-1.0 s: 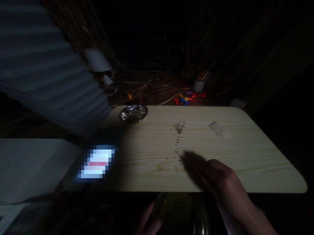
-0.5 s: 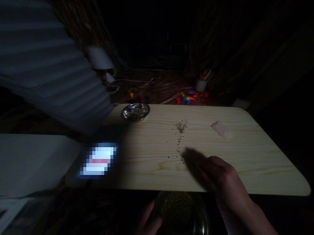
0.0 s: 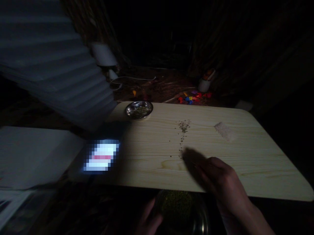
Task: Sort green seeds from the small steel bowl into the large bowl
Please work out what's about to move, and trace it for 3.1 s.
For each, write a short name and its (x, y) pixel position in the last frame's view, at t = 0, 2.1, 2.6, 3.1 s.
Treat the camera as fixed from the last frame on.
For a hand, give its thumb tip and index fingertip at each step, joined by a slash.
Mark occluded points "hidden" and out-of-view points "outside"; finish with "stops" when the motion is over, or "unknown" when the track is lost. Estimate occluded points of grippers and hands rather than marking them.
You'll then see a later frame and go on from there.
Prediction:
clear plastic triangle ruler: (192, 167) (181, 162) (163, 179) (175, 139)
large steel bowl of green seeds: (180, 211) hidden hidden (171, 208)
right hand: (202, 170)/(195, 170) (190, 163)/(187, 161) (174, 181)/(168, 183) (186, 138)/(185, 140)

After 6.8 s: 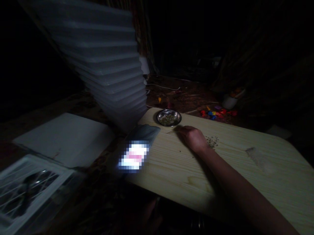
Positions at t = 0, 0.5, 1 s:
clear plastic triangle ruler: (175, 131) (173, 128) (186, 130)
right hand: (180, 133)/(177, 132) (178, 131)/(177, 130) (191, 133)/(188, 132)

